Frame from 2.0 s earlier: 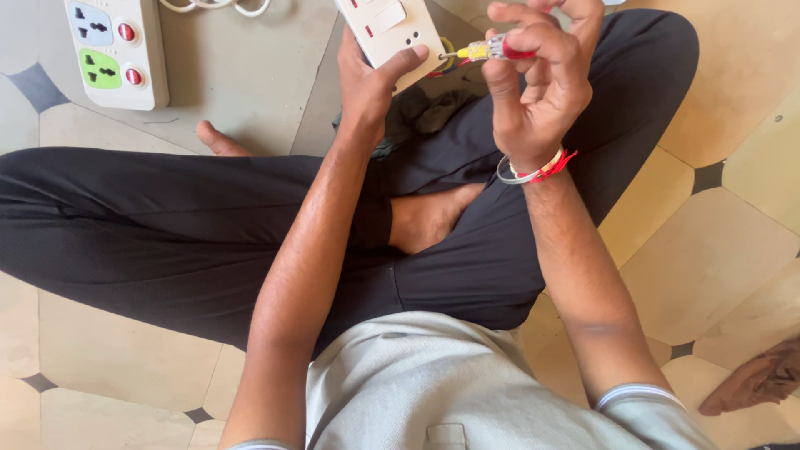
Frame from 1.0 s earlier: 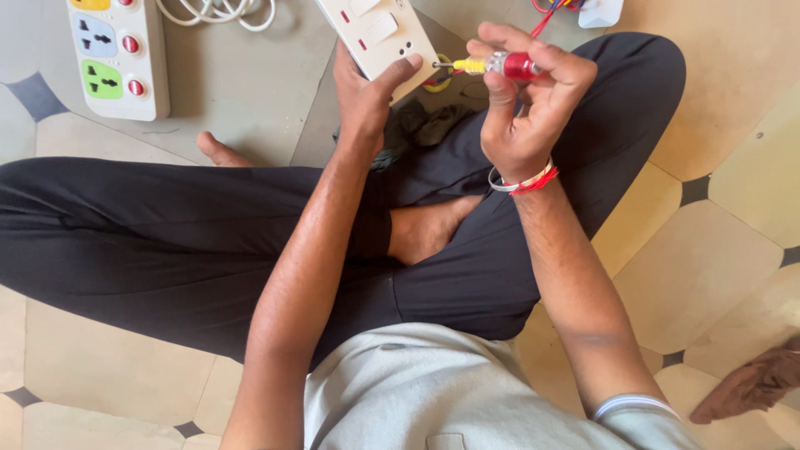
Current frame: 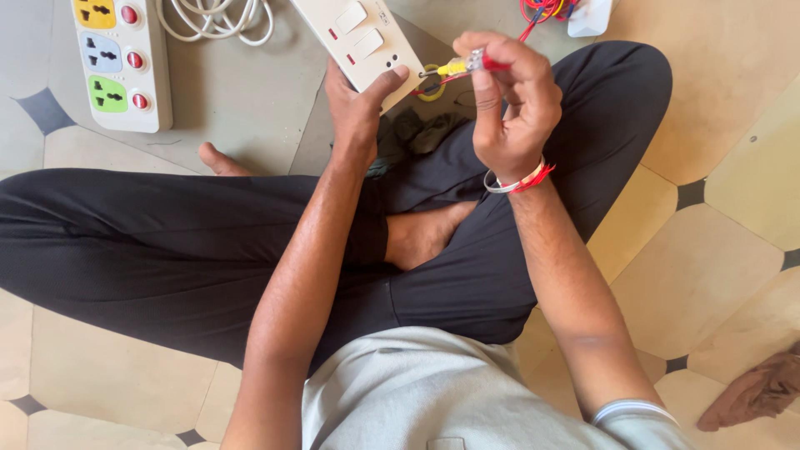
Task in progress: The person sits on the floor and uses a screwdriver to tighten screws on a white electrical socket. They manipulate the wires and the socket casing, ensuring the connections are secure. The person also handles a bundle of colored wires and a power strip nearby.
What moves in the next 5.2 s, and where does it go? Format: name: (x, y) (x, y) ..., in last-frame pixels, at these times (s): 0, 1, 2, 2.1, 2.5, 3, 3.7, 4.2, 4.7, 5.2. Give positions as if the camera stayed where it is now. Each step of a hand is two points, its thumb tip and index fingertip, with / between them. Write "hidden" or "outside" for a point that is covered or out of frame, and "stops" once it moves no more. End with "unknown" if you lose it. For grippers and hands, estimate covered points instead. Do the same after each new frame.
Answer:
white switch and socket box: (360, 34) (375, 40) (338, 38) (339, 36) (338, 36) (342, 37) (341, 38) (342, 38) (360, 46) (350, 45)
red and yellow tester screwdriver: (472, 63) (475, 75) (444, 99) (443, 100) (445, 107) (441, 103) (437, 101) (414, 76) (422, 78) (420, 75)
left hand: (399, 72)/(368, 40) (411, 77)/(382, 41) (382, 54)/(360, 32) (385, 55)/(362, 33) (386, 61)/(370, 44) (383, 65)/(368, 44) (383, 62)/(368, 45) (379, 62)/(360, 45) (393, 60)/(372, 40) (387, 60)/(360, 41)
right hand: (477, 70)/(492, 49) (464, 78)/(494, 61) (443, 96)/(445, 86) (437, 107)/(435, 87) (445, 92)/(424, 85) (433, 100)/(425, 78) (437, 79)/(422, 90) (421, 93)/(422, 79) (426, 81)/(426, 89) (426, 81)/(426, 82)

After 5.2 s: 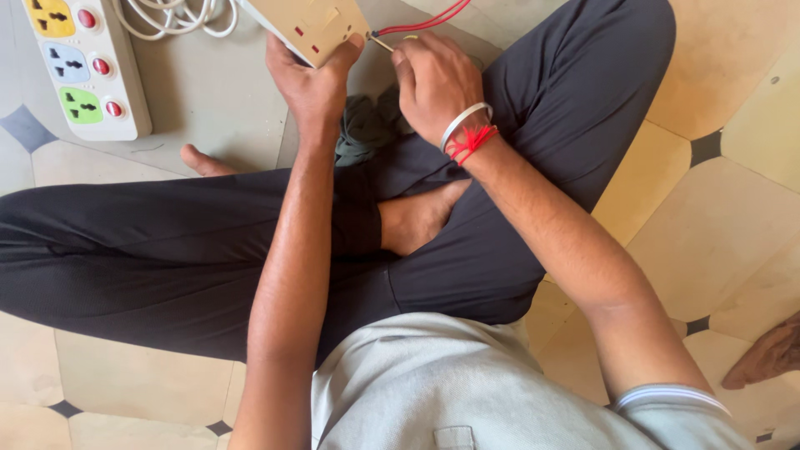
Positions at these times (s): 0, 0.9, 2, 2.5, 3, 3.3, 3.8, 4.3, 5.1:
white switch and socket box: (310, 24) (329, 24) (339, 16) (343, 27) (328, 29) (326, 29) (327, 32) (335, 33) (344, 35)
red and yellow tester screwdriver: (389, 48) (412, 56) (411, 58) (456, 75) (441, 78) (423, 58) (446, 60) (436, 55) (429, 52)
left hand: (352, 35)/(320, 17) (371, 43)/(333, 21) (378, 46)/(348, 20) (380, 44)/(346, 15) (358, 40)/(335, 14) (356, 39)/(332, 14) (350, 36)/(326, 14) (362, 37)/(333, 17) (370, 42)/(341, 19)
right hand: (396, 54)/(397, 54) (396, 54)/(413, 40) (400, 63)/(416, 45) (464, 85)/(452, 63) (421, 81)/(438, 57) (421, 123)/(425, 12) (438, 68)/(444, 43) (429, 66)/(458, 36) (421, 62)/(466, 29)

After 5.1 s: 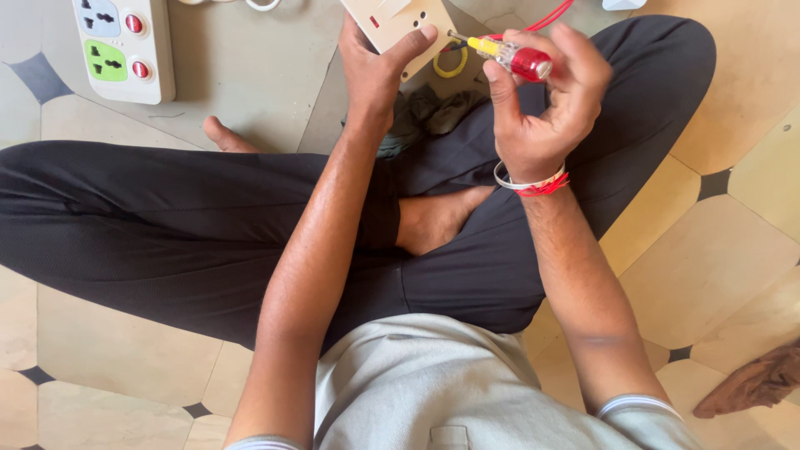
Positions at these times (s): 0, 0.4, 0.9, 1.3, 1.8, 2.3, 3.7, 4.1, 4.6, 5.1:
red and yellow tester screwdriver: (500, 51) (503, 52) (505, 46) (510, 46) (504, 49) (507, 48) (517, 42) (517, 52) stops
right hand: (489, 60)/(543, 34) (499, 69)/(545, 45) (525, 73)/(572, 53) (523, 69)/(556, 54) (511, 74)/(552, 65) (510, 70)/(547, 43) (524, 50)/(562, 5) (512, 56)/outside (506, 54)/(551, 11) (510, 44)/outside

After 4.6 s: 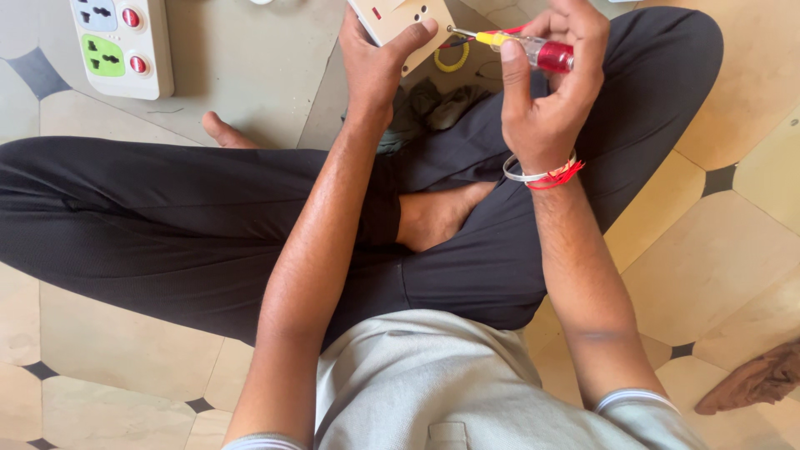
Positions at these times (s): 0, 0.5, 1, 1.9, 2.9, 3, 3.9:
white switch and socket box: (400, 19) (403, 19) (393, 12) (364, 2) (369, 5) (368, 6) (362, 12)
red and yellow tester screwdriver: (518, 46) (522, 43) (520, 26) (443, 5) (450, 4) outside hidden
left hand: (427, 25)/(400, 2) (428, 26)/(402, 1) (420, 16)/outside (405, 7)/outside (400, 3)/outside (398, 3)/outside (385, 2)/outside
right hand: (507, 46)/(554, 1) (512, 35)/outside (487, 6)/(496, 10) (429, 6)/outside (430, 1)/outside outside outside

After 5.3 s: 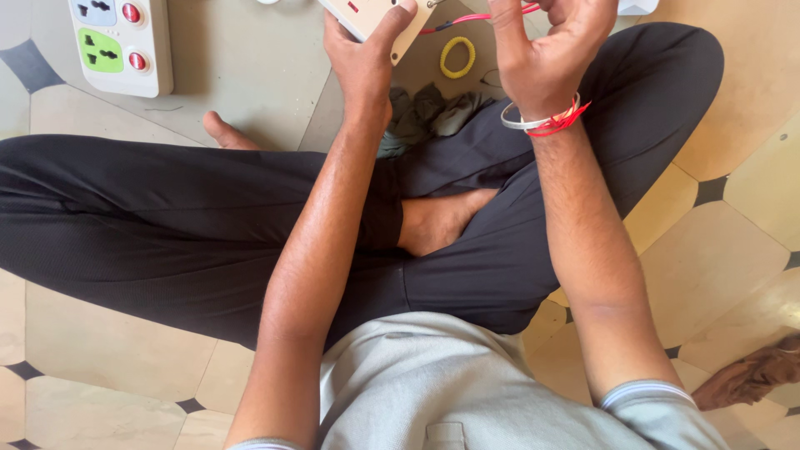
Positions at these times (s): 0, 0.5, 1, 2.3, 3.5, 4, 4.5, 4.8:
white switch and socket box: (376, 14) (378, 15) (377, 12) (374, 3) outside outside outside outside
red and yellow tester screwdriver: hidden hidden hidden outside outside (450, 9) (452, 2) (460, 0)
left hand: (404, 9)/outside (403, 9)/outside (404, 8)/outside (406, 6)/outside (420, 13)/outside stops

